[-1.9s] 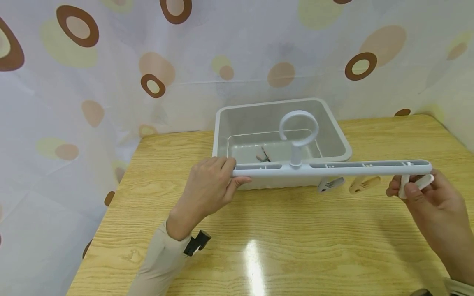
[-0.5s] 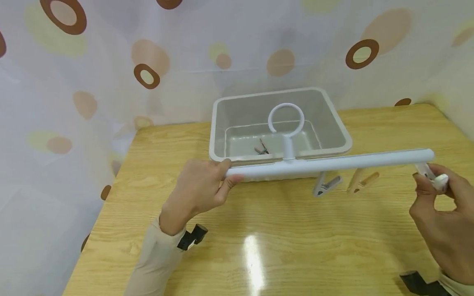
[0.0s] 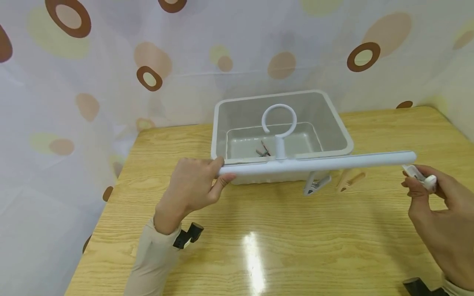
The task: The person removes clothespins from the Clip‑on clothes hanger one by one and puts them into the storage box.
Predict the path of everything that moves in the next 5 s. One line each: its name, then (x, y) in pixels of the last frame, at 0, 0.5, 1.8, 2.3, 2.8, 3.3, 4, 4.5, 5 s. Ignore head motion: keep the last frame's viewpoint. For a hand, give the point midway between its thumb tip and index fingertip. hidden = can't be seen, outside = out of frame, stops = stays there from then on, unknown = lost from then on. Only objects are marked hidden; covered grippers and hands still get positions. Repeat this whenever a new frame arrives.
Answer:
pale blue clip-on clothes hanger: (281, 164) (271, 164) (265, 167) stops
white clothespin: (420, 177) (421, 171) (368, 133) (357, 129) (343, 133) hidden hidden hidden hidden
pale orange clothespin: (347, 181) (335, 182) (325, 186) (319, 181) (325, 185) stops
gray clothespin: (315, 184) (305, 185) (296, 189) (292, 184) (296, 188) stops
left hand: (229, 175) (221, 176) (215, 180) stops
right hand: (411, 169) (419, 162) (365, 135) (357, 133) (344, 133) (350, 133) (367, 135) (386, 136) (395, 146)

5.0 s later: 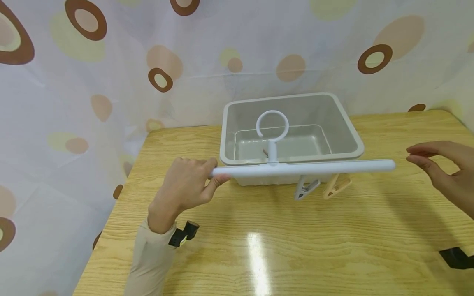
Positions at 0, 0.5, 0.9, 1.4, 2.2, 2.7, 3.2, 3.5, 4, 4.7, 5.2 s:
pale orange clothespin: (335, 188) (335, 187) (337, 190) (338, 191) (347, 193) (363, 187) (370, 186) (371, 185) (370, 187) (369, 190) (392, 197)
gray clothespin: (305, 190) (305, 190) (306, 192) (307, 193) (308, 195) (308, 197) (315, 197) stops
left hand: (223, 178) (222, 179) (223, 180) (224, 181) (225, 182) (226, 183) (229, 186) (231, 187) (230, 187) (228, 186) (226, 185)
right hand: (408, 150) (400, 164) (387, 175) (352, 191) (342, 192) (353, 191) (359, 188) (359, 184) unknown

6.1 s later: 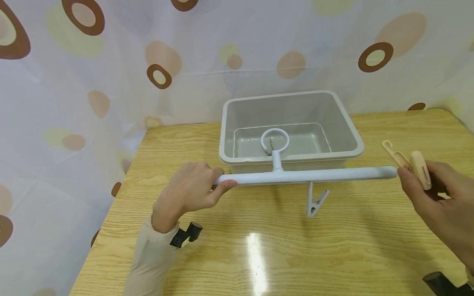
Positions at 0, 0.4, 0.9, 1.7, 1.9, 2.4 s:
pale orange clothespin: (417, 169) (410, 157) (400, 147) (384, 134) (372, 130) (359, 121)
gray clothespin: (314, 204) (314, 201) (314, 200) (304, 191) (306, 194) (313, 195)
left hand: (228, 186) (229, 185) (231, 184) (231, 175) stops
right hand: (403, 167) (399, 160) (392, 151) (381, 143) (373, 140) (363, 129)

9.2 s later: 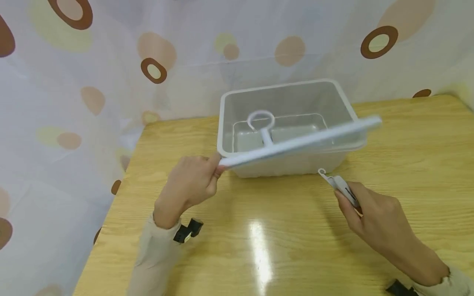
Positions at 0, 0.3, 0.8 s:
gray clothespin: (343, 188) (345, 190) (371, 174)
right hand: (341, 191) (344, 194) (366, 185)

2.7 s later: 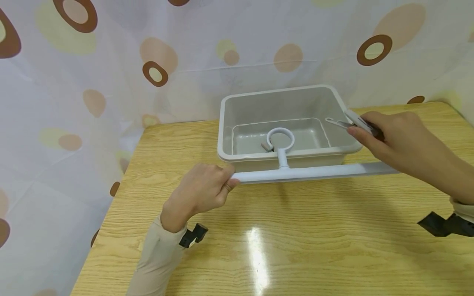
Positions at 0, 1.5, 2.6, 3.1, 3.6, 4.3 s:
gray clothespin: (355, 123) (331, 110) (316, 103) (313, 101) (308, 96) (297, 85)
right hand: (358, 135) (339, 123) (324, 117) (321, 112) (315, 107) (305, 98)

